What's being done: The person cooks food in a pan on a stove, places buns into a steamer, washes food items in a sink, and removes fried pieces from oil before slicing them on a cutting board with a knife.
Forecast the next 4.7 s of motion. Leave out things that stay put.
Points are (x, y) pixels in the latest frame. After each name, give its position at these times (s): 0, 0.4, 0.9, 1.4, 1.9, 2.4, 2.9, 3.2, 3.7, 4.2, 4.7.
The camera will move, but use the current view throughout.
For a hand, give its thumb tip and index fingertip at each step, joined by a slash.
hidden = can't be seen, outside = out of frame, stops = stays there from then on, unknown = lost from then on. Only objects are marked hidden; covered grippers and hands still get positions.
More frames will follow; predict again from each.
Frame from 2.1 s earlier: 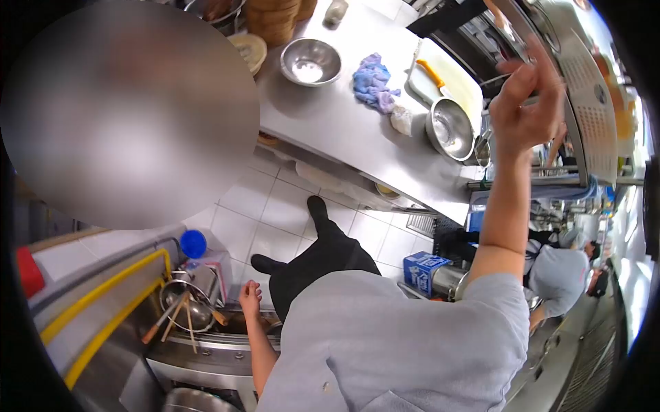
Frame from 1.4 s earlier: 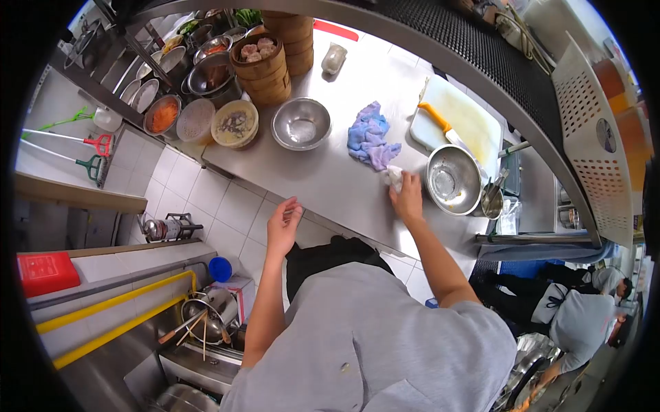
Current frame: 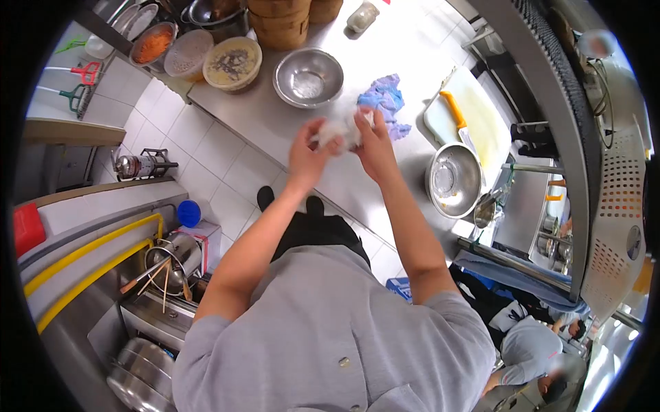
small steel mixing bowl: (308, 78) (308, 78) (308, 78) (308, 78) (308, 78) (304, 83) (377, 189) (376, 221) (294, 228) (140, 208) (79, 144)
small clear plastic bag: (337, 134) (313, 73) (318, 66) (322, 62) (329, 71) (447, 284) (470, 248) hidden hidden hidden hidden
left hand: (335, 138)/(323, 120) (293, 67)/(293, 60) (298, 53)/(298, 49) (300, 51)/(306, 47) (310, 44)/(312, 35) (296, 101)/(298, 103) (367, 216)/(361, 207) (365, 248)/(362, 237) (290, 260)/(287, 251) (148, 235)/(149, 235) (82, 163)/(81, 163)
right hand: (361, 116)/(358, 115) (328, 61)/(327, 63) (330, 52)/(328, 50) (326, 55)/(328, 52) (323, 73)/(327, 59) (448, 296)/(449, 296) (476, 258)/(474, 256) (489, 239)/(488, 240) (399, 290)/(398, 286) (174, 202)/(175, 197) (58, 96)/(58, 93)

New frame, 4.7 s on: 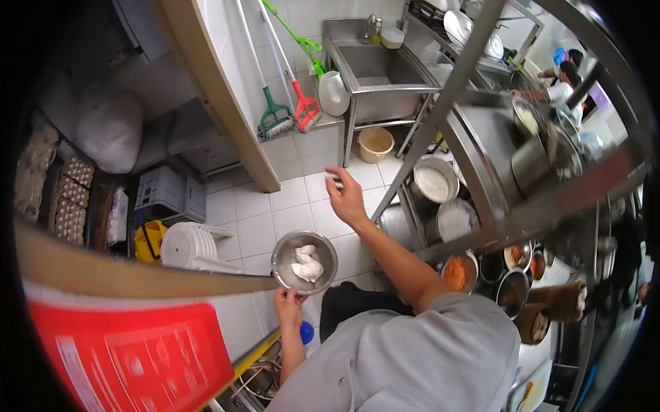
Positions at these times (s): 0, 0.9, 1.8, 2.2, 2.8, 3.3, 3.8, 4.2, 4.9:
small steel mixing bowl: (304, 263) (348, 46) (373, 59) (374, 65) (373, 58) (374, 58) (371, 51) (386, 47) (398, 18)
left hand: (294, 288)/(293, 285) (338, 51)/(338, 52) (359, 56)/(356, 58) (373, 42)/(372, 42) (371, 46)/(370, 45) (377, 40)/(377, 41) (364, 38)/(364, 40) (386, 46)/(383, 40) (412, 27)/(407, 23)
right hand: (329, 180)/(329, 170) (371, 29)/(380, 31) (380, 63)/(382, 65) (378, 69)/(380, 71) (382, 64)/(383, 64) (382, 64)/(383, 64) (379, 57)/(381, 59) (393, 53)/(396, 53) (393, 16)/(393, 9)

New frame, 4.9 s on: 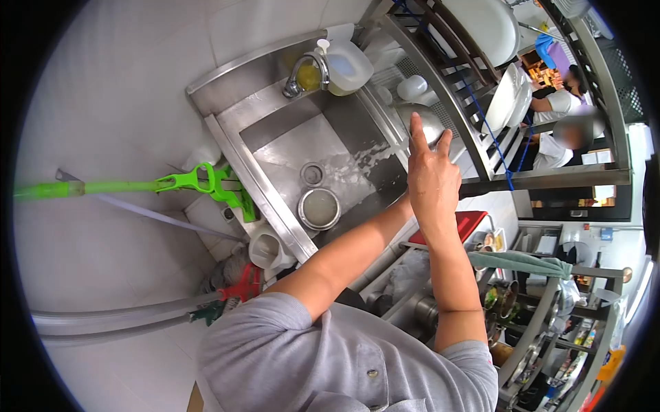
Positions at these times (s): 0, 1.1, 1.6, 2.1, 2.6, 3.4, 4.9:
small steel mixing bowl: (418, 126) (327, 160) (322, 158) (325, 150) (379, 243) outside hidden
left hand: (447, 159)/(431, 129) (323, 127)/(323, 122) (281, 114)/(279, 115) (290, 109)/(290, 108) (298, 120)/(296, 109) (393, 408)/(394, 407) outside
right hand: (422, 157)/(421, 118) (339, 173)/(344, 166) (338, 173)/(345, 166) (339, 167)/(346, 164) (389, 261)/(393, 247) outside outside

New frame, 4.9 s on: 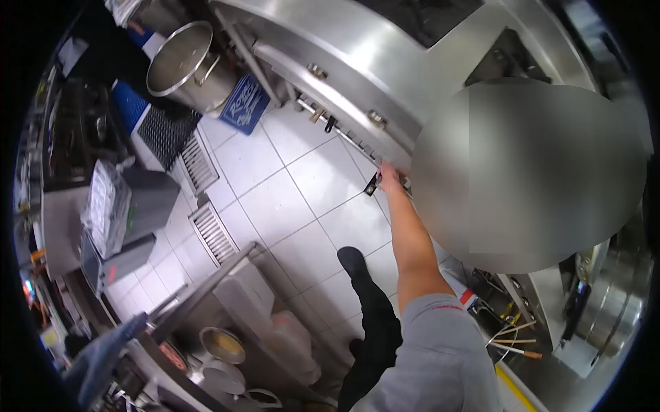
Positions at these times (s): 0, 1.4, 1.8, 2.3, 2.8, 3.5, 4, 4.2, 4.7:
large frying pan with black handle: hidden (385, 380) (324, 386) hidden hidden hidden hidden hidden hidden
left hand: outside/(257, 410) (306, 390)/(318, 398) (296, 368)/(293, 381) unknown
right hand: (382, 155)/(380, 161) (531, 371)/(530, 374) outside unknown

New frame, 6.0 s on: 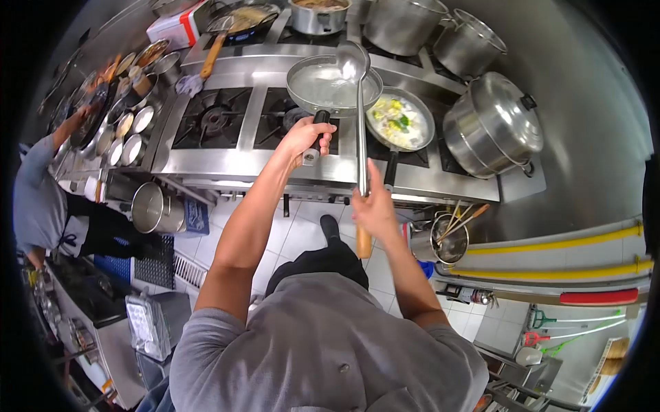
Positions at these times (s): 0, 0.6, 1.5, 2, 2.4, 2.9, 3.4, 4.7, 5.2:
large frying pan with black handle: (333, 85) (297, 100) (294, 90) (294, 90) (294, 90) (294, 90) (297, 102) stops
steel ladle with wooden handle: (361, 144) (334, 121) (151, 52) (145, 48) (148, 45) outside (336, 130) (326, 131) (326, 131)
blue long-neck lighter: hidden hidden hidden hidden hidden hidden hidden outside (354, 284)
left hand: (335, 128)/(327, 128) (299, 152)/(294, 147) (160, 228)/(164, 232) (159, 266)/(165, 272) (153, 254)/(158, 259) (167, 185)/(172, 187) (294, 166)/(300, 174) outside (323, 300)/(318, 270)
right hand: (355, 193)/(370, 165) (334, 152)/(331, 154) (146, 58)/(149, 60) (139, 51)/(139, 53) (143, 45)/(142, 48) outside (338, 135)/(334, 139) (309, 272)/(293, 270) (389, 297)/(371, 290)

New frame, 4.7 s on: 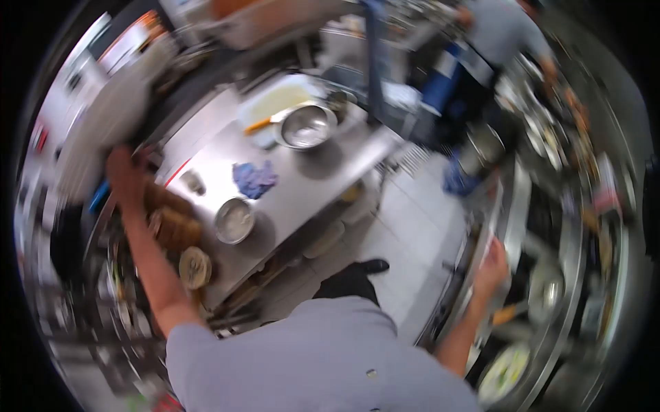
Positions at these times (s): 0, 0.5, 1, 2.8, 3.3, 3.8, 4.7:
blue long-neck lighter: (100, 196) (397, 293) (472, 303) (326, 407) (516, 236) (126, 141) hidden
wire strainer with wooden handle: (593, 238) (593, 238) (593, 238) (592, 190) (594, 183) (594, 183) (595, 203)
left hand: (144, 150)/(129, 152) (477, 245)/(484, 254) (479, 265)/(480, 267) (586, 160)/(584, 156) (536, 230)/(537, 217) (152, 113)/(153, 92) (350, 134)/(334, 134)
right hand: (485, 247)/(490, 236) (414, 310)/(419, 299) (487, 293)/(494, 302) (398, 402)/outside (513, 238)/(534, 229) (488, 193)/(490, 179) (591, 176)/(585, 186)

